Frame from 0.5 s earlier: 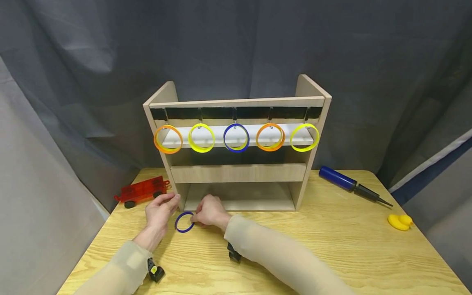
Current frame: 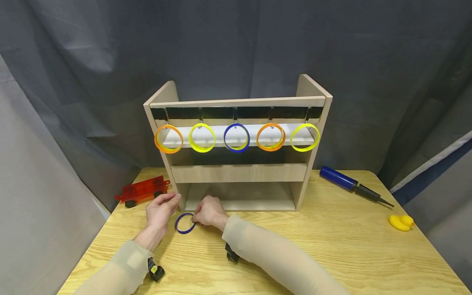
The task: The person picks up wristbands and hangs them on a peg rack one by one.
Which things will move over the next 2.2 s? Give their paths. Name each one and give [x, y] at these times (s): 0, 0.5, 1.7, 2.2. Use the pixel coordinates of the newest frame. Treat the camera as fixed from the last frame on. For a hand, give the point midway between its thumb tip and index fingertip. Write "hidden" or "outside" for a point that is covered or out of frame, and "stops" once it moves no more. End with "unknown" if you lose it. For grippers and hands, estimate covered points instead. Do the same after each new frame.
blue wristband: [186, 223] [188, 225] [213, 219] [260, 184]
right hand: [203, 217] [202, 216] [226, 207] [275, 174]

